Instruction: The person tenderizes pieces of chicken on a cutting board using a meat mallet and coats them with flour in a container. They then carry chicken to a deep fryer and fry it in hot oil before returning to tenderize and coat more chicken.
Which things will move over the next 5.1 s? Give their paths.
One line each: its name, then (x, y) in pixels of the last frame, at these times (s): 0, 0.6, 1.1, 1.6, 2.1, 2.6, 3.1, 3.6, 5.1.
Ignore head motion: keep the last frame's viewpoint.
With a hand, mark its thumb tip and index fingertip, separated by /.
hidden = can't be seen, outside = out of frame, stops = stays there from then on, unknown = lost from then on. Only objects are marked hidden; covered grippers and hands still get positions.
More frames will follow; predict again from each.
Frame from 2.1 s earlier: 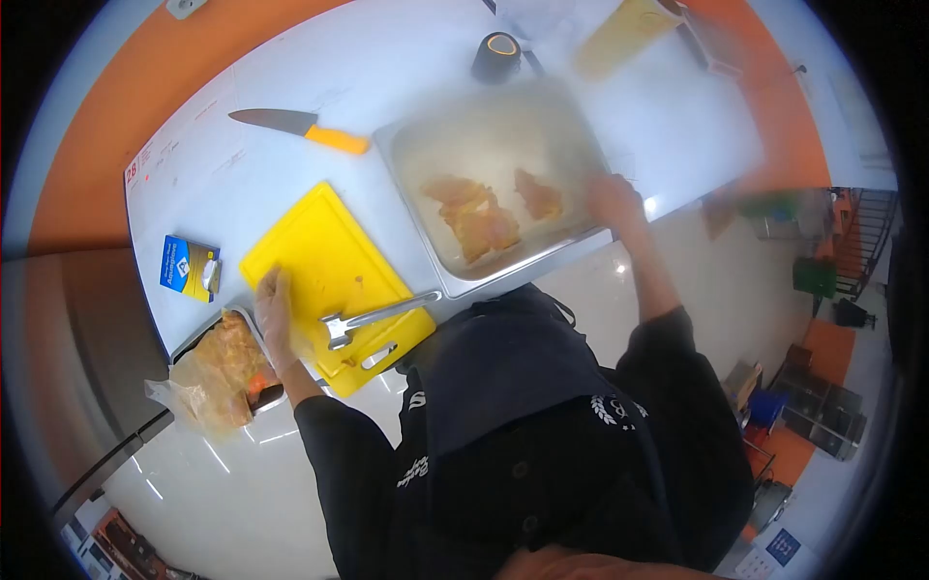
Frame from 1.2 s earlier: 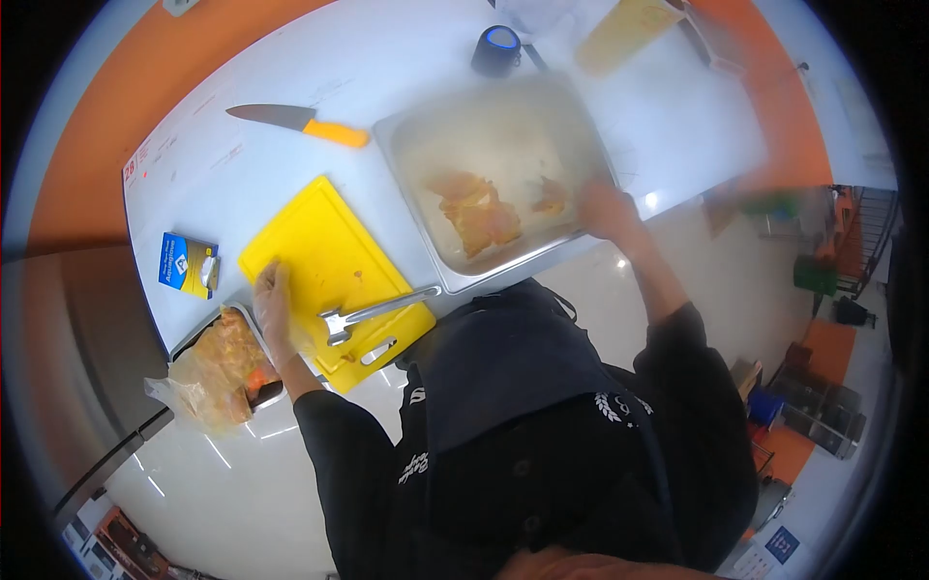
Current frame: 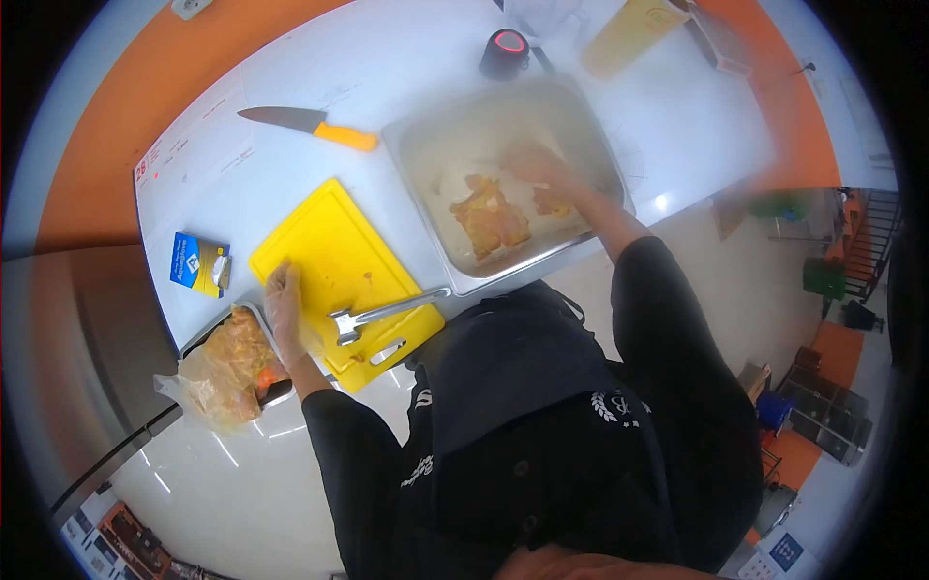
metal spoon: hidden hidden (488, 182) (530, 186) (484, 200) (503, 195) (522, 190) (496, 219) (492, 207)
right hand: (507, 164)/(504, 164) (518, 171)/(516, 163) (499, 183)/(498, 186) (550, 201)/(556, 190) (511, 226)/(517, 213) (555, 189)/(563, 183) (547, 197)/(548, 190) (518, 220)/(519, 215) (516, 228)/(521, 220)

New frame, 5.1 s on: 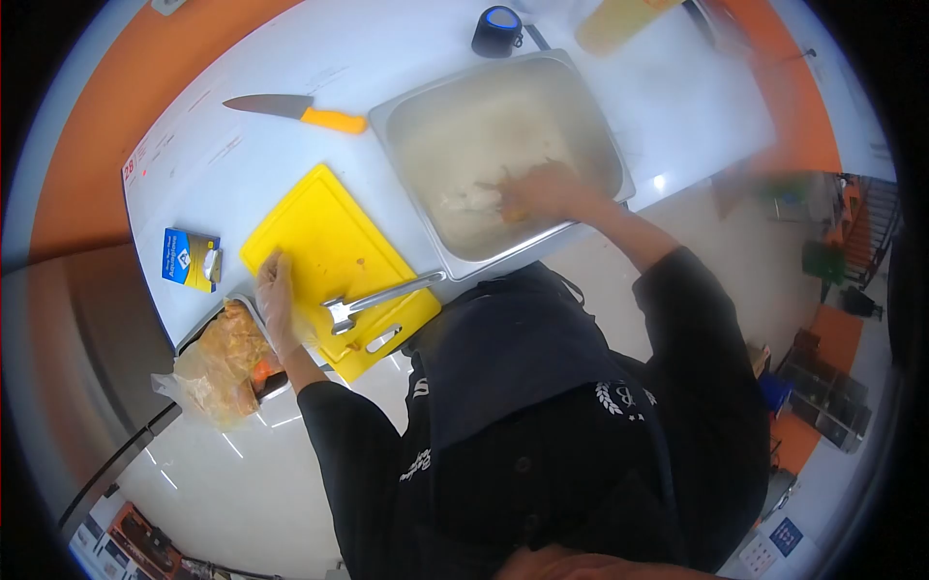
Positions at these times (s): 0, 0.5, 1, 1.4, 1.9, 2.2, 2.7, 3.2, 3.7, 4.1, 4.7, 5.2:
metal spoon: (486, 187) (502, 178) (517, 169) (496, 195) (506, 215) hidden hidden hidden hidden hidden hidden (532, 175)
right hand: (512, 209)/(518, 200) (564, 171)/(567, 167) (548, 173)/(544, 169) (522, 202)/(526, 185) (553, 194)/(543, 191) (584, 168)/(581, 168) (599, 176)/(594, 176) (569, 167)/(575, 160) (563, 174)/(575, 171) (594, 167)/(594, 167) (609, 167)/(610, 170) (546, 191)/(556, 188)

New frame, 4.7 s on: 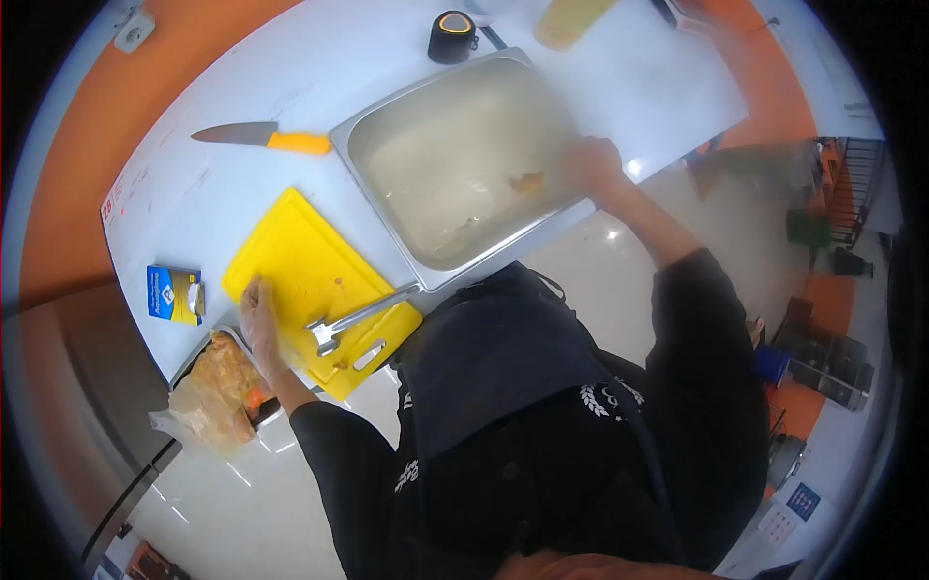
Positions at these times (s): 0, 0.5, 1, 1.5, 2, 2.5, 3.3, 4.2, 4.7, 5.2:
metal spoon: hidden (499, 176) (542, 171) hidden hidden hidden (567, 168) (557, 181) (501, 198) (488, 202)
right hand: (574, 160)/(577, 162) (514, 191)/(524, 187) (591, 170)/(593, 170) (585, 171)/(587, 173) (580, 170)/(580, 170) (568, 156)/(566, 156) (591, 169)/(579, 164) (595, 181)/(587, 172) (556, 191)/(543, 186) (531, 205)/(521, 200)

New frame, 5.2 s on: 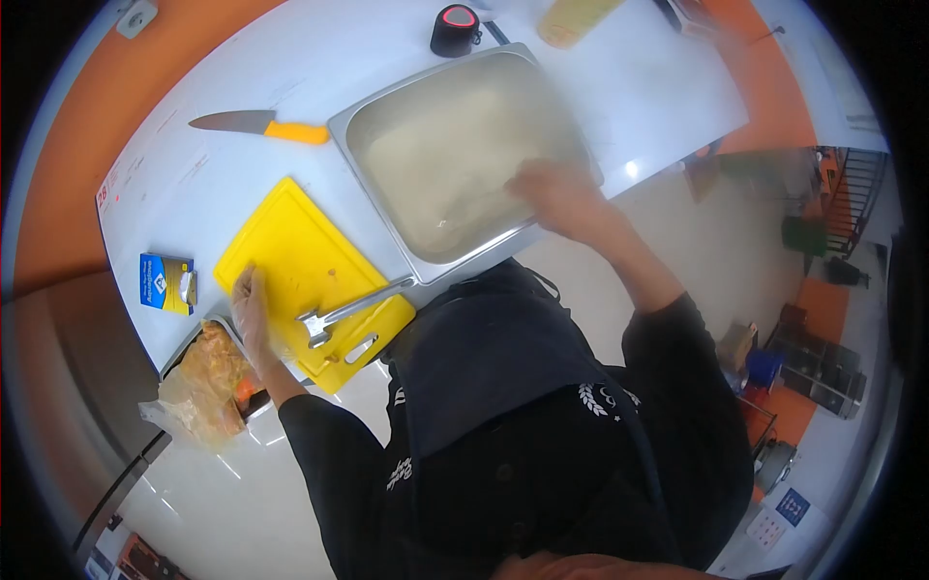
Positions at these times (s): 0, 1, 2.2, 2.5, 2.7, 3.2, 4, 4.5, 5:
metal spoon: (486, 196) (547, 175) stops
metal meat mallet: (344, 312) (344, 312) (344, 312) (344, 312) (344, 312) (337, 308) (322, 312) (342, 310) (356, 304)
raw chicken piece: hidden hidden hidden hidden hidden hidden (150, 409) (235, 337) (273, 313)
clear plastic bag of chicken: (202, 387) (202, 387) (202, 387) (200, 399) (217, 379) (219, 375) (208, 390) stops
left hand: (258, 273)/(254, 268) (257, 271)/(254, 267) (254, 282)/(248, 273) (174, 419)/(168, 412) (182, 413)/(184, 411) (194, 362)/(189, 359) (149, 418)/(141, 403) (211, 338)/(203, 313) (272, 310)/(264, 303)
right hand: (530, 200)/(520, 195) (607, 188)/(589, 179) (507, 276)/(544, 283) (415, 343)/(424, 335) (389, 379)/(367, 363) (369, 314)/(357, 297) (357, 315)/(347, 301) (376, 324)/(372, 306) (390, 328)/(392, 313)

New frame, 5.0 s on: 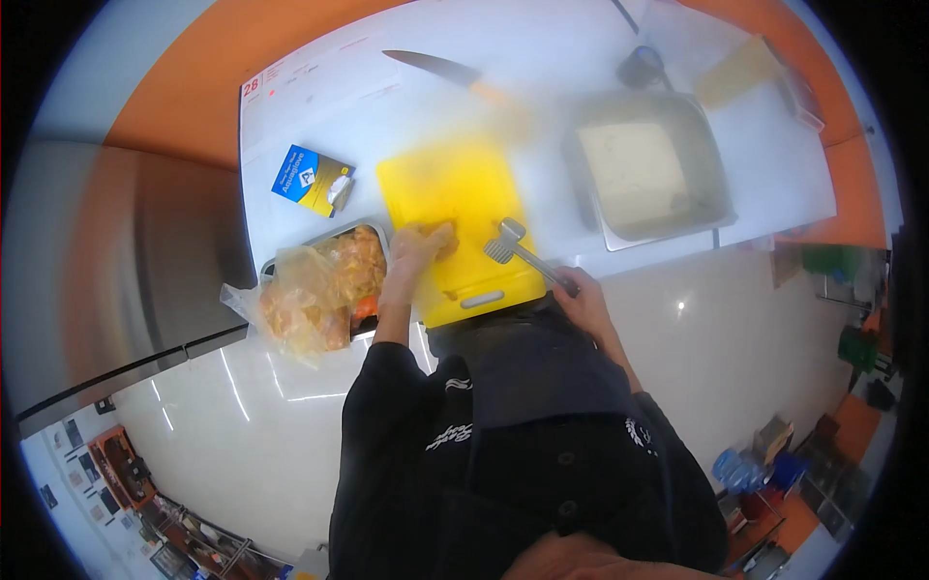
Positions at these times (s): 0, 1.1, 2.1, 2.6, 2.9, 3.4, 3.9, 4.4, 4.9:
metal meat mallet: (527, 257) (529, 229) (502, 220) (496, 168) (507, 150) (465, 177) (450, 202) (485, 238) (528, 254)
raw chicken piece: (438, 239) (448, 212) (456, 216) (456, 216) (456, 216) (456, 216) (456, 216) (456, 216) (464, 221)
left hand: (450, 231)/(435, 226) (464, 243)/(467, 215) (423, 225)/(415, 205) (427, 233)/(422, 215) (426, 237)/(423, 225) (407, 236)/(409, 218) (415, 230)/(417, 227) (426, 237)/(415, 217) (466, 214)/(452, 208)
right hand: (556, 285)/(558, 274) (560, 260)/(549, 259) (532, 239)/(543, 252) (530, 204)/(519, 248) (540, 186)/(521, 222) (488, 219)/(498, 226) (477, 230)/(488, 230) (511, 259)/(525, 264) (559, 283)/(563, 289)

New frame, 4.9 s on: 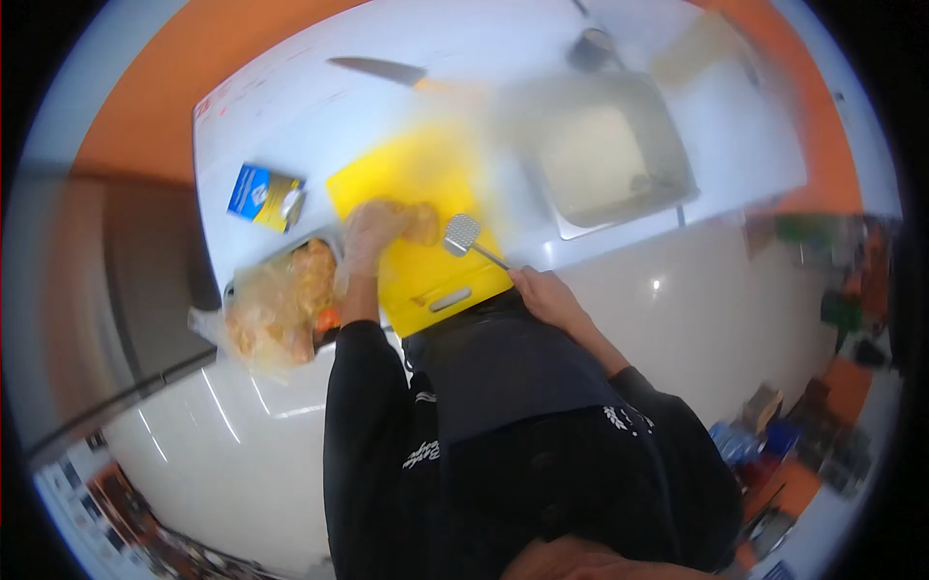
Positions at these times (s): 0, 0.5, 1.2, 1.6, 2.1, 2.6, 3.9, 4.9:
metal meat mallet: (480, 251) (499, 250) (507, 252) (456, 254) (419, 258) (417, 248) (440, 245) (490, 220)
raw chicken piece: (417, 223) (443, 203) (554, 140) stops
raw chicken piece: hidden hidden hidden hidden hidden hidden (238, 326) (400, 211)
left hand: (415, 216)/(402, 212) (465, 206)/(459, 182) (452, 110)/(435, 89) (220, 338)/(214, 327) (262, 282)/(261, 283) (291, 286)/(289, 285) (235, 316)/(242, 309) (419, 237)/(416, 216)
right hand: (515, 278)/(521, 283) (536, 275)/(542, 285) (547, 275)/(550, 280) (495, 267)/(508, 278) (452, 278)/(468, 292) (450, 270)/(465, 282) (476, 266)/(487, 278) (525, 247)/(520, 268)

